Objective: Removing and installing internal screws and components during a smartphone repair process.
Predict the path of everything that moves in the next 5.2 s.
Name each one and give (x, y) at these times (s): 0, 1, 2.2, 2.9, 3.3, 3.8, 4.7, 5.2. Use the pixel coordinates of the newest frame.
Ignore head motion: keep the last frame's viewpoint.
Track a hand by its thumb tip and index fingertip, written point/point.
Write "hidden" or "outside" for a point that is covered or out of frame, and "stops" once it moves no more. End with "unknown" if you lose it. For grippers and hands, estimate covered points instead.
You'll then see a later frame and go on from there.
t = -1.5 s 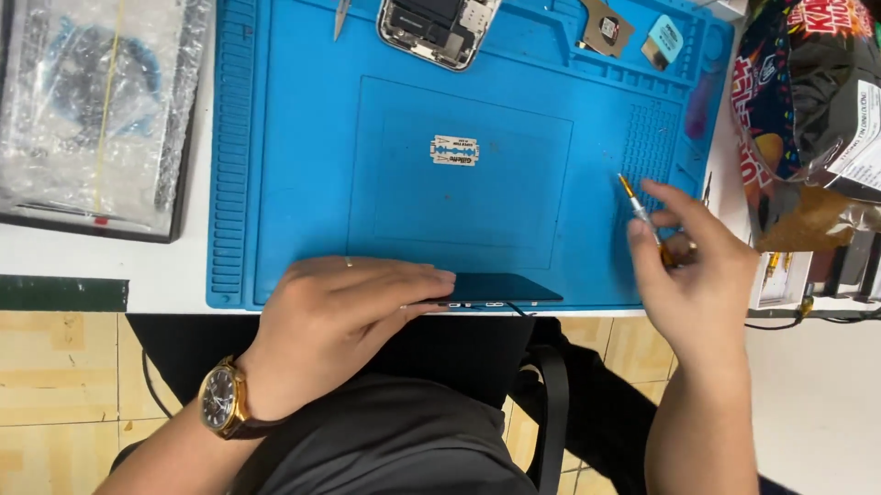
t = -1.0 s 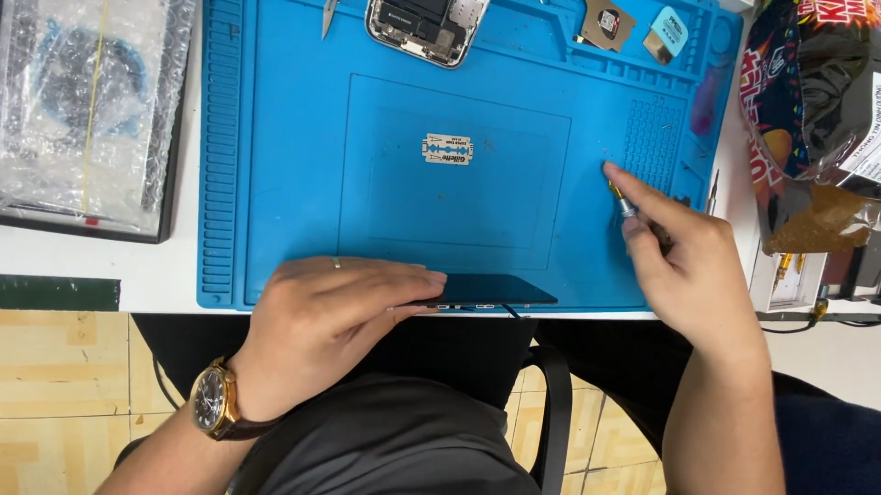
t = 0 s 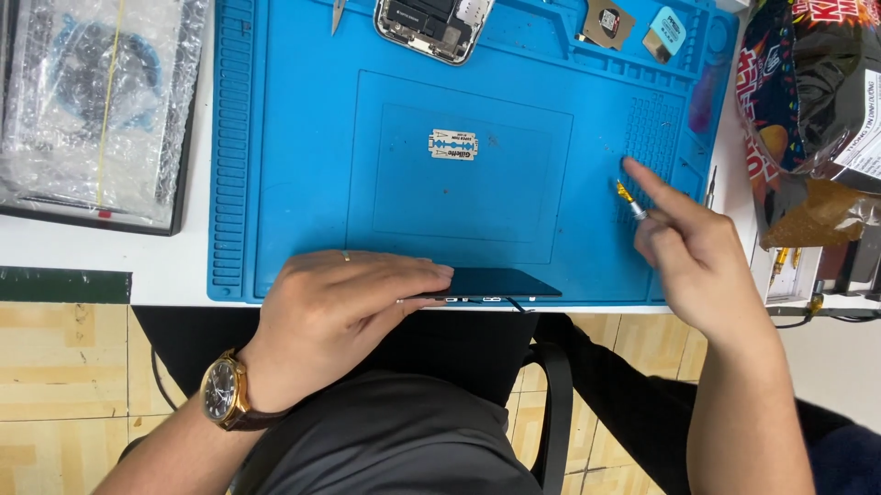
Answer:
black phone screen assembly: (464, 285) (462, 281) (464, 281) (470, 273) (473, 272) (455, 270) (454, 347) (490, 375)
gold-tipped silver screwdriver: (640, 214) (588, 309) (694, 305) (651, 220) (643, 232) (665, 236) (691, 181) (614, 361)
left hand: (429, 297)/(441, 280) (430, 295)/(441, 273) (430, 293)/(443, 273) (444, 275)/(442, 256) (445, 278)/(444, 257) (431, 273)/(427, 257) (433, 389)/(407, 339) (465, 375)/(480, 365)
right hand: (662, 227)/(634, 161) (613, 358)/(609, 317) (718, 358)/(715, 307) (649, 227)/(641, 177) (640, 238)/(629, 173) (674, 246)/(655, 210) (651, 165)/(650, 176) (582, 369)/(547, 358)

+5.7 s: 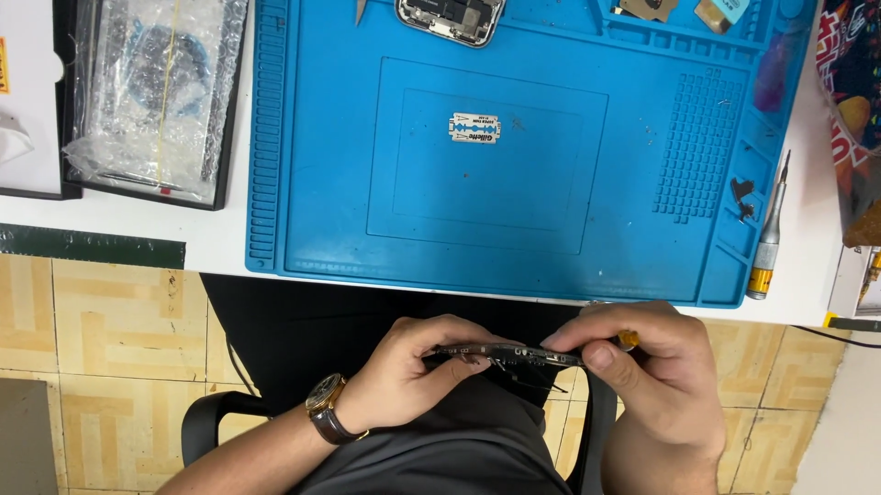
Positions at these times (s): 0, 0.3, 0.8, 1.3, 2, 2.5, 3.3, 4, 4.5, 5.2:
black phone screen assembly: (501, 355) (490, 370) (492, 371) (484, 367) (490, 369) (492, 367) (501, 360) (496, 339) (509, 334) (496, 335)
gold-tipped silver screwdriver: (626, 340) (611, 302) (621, 374) (573, 374) (565, 369) (567, 368) (575, 355) (737, 235) (690, 189) (658, 301)
left hand: (487, 360)/(502, 341) (480, 383)/(490, 349) (473, 363)/(498, 357) (478, 363)/(494, 358) (476, 362)/(492, 354) (477, 361)/(493, 353) (481, 355)/(493, 351) (475, 333)/(479, 332) (488, 334)/(493, 325) (473, 329)/(484, 321)
right hand: (587, 345)/(554, 340) (596, 309)/(543, 285) (653, 427)/(625, 355) (591, 390)/(591, 363) (585, 392)/(590, 367) (586, 389)/(590, 367) (622, 368)/(551, 332) (729, 243)/(752, 218) (698, 204)/(676, 148) (640, 325)/(651, 294)

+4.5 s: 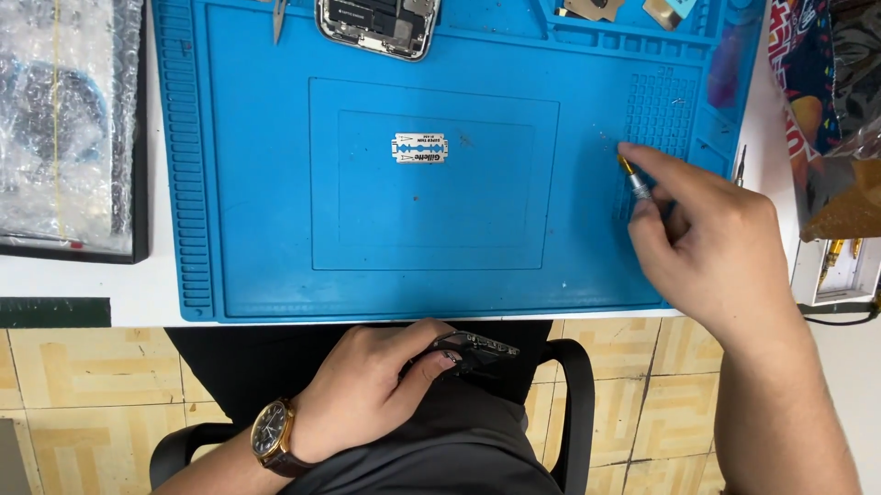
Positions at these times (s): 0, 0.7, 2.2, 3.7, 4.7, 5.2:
black phone screen assembly: (468, 353) (454, 356) (451, 362) (457, 351) (443, 368) (450, 398)
gold-tipped silver screwdriver: (641, 190) (610, 320) (530, 364) (648, 199) (562, 365) (571, 388)
left hand: (446, 356)/(452, 344) (430, 353)/(442, 342) (424, 358)/(439, 351) (431, 353)/(441, 338) (420, 359)/(448, 353) (398, 376)/(443, 378)
right hand: (650, 206)/(625, 148) (593, 346)/(603, 313) (569, 378)/(531, 348) (657, 203)/(627, 151) (532, 384)/(513, 353) (514, 394)/(519, 371)

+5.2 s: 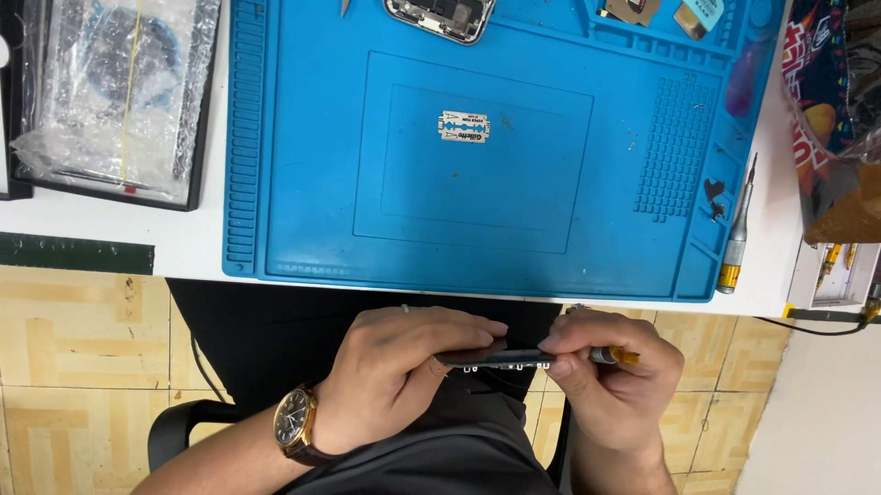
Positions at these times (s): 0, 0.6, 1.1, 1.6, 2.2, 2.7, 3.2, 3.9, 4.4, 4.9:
black phone screen assembly: (489, 360) (477, 370) (479, 359) (472, 318) (450, 226) (432, 227) (425, 227) (425, 227) (423, 213) (419, 211)
gold-tipped silver screwdriver: (606, 355) (594, 340) (587, 327) (595, 299) (625, 248) (573, 223) (550, 221) (598, 243) (571, 231) (587, 249)
left hand: (440, 337)/(486, 338) (468, 334)/(487, 336) (466, 337)/(478, 322) (454, 321)/(449, 301) (456, 232)/(447, 160) (454, 263)/(450, 212) (448, 255)/(445, 212) (446, 241)/(448, 212) (441, 230)/(466, 193) (491, 237)/(498, 225)
right hand: (551, 359)/(554, 341) (549, 347)/(549, 335) (545, 328)/(547, 316) (563, 301)/(548, 278) (589, 259)/(621, 223) (549, 225)/(560, 204) (527, 219)/(547, 205) (537, 265)/(499, 198) (582, 251)/(560, 216) (587, 217)/(587, 214)

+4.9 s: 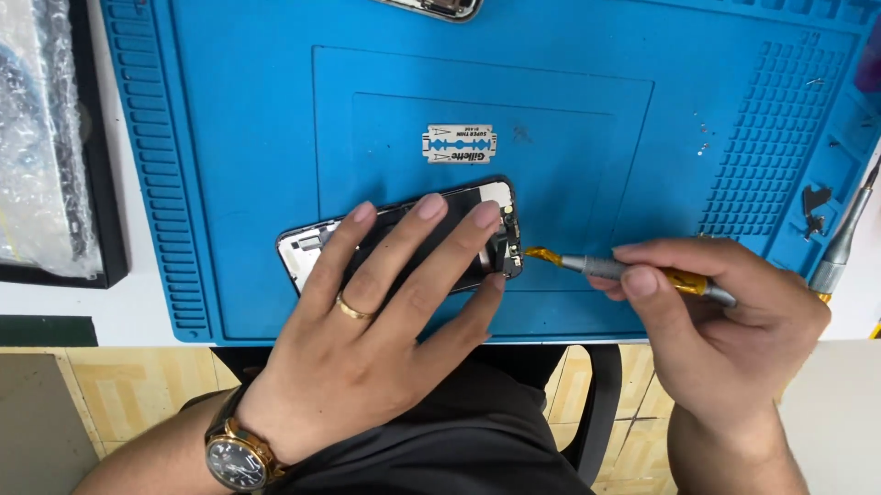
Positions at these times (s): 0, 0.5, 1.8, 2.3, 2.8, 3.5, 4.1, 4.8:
gold-tipped silver screwdriver: (626, 272) (615, 268) (879, 303) (879, 271) stops
long tapered grey screwdriver with yellow band: (844, 237) (844, 237) (844, 237) (832, 405) (808, 340) (700, 242) (571, 255) (553, 242)
left hand: (493, 295)/(503, 281) (505, 307)/(511, 249) (369, 318)/(317, 271) (387, 338)/(342, 284) (364, 317)/(348, 264) (378, 298)/(368, 251) (359, 317)/(354, 263) (508, 353)/(499, 259)
right hand: (630, 260)/(631, 249) (608, 257)/(612, 240) outside (853, 442)/(880, 416) (839, 353)/(855, 308) (742, 244)/(726, 216) (566, 330)/(594, 268) (575, 329)/(555, 237)

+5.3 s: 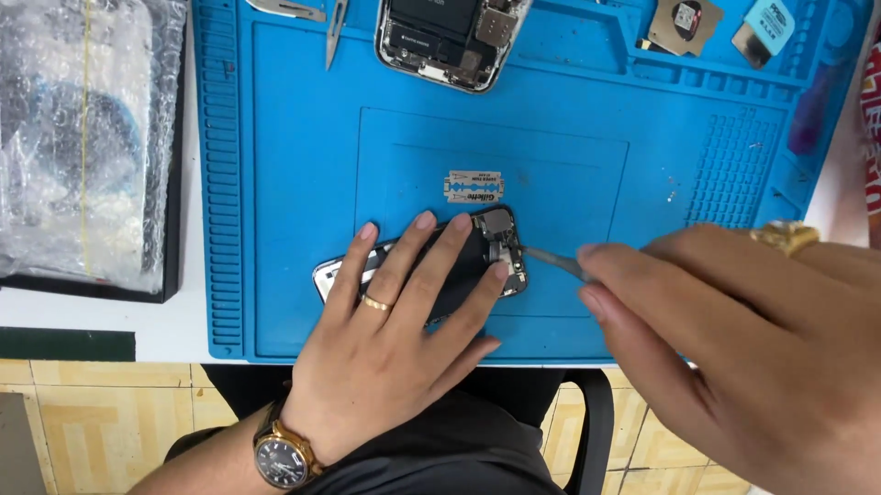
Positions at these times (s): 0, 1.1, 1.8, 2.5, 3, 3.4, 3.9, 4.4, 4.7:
long tapered grey screwdriver with yellow band: (578, 269) hidden hidden (668, 378) (632, 339) (613, 285) (587, 268) (597, 286) (616, 291)
left hand: (504, 337)/(503, 267) (502, 304)/(494, 242) (498, 292)/(489, 244) (499, 305)/(492, 250) (492, 310)/(486, 250) (487, 323)/(478, 249) (489, 339)/(481, 266) (493, 336)/(486, 263) (492, 331)/(489, 259)

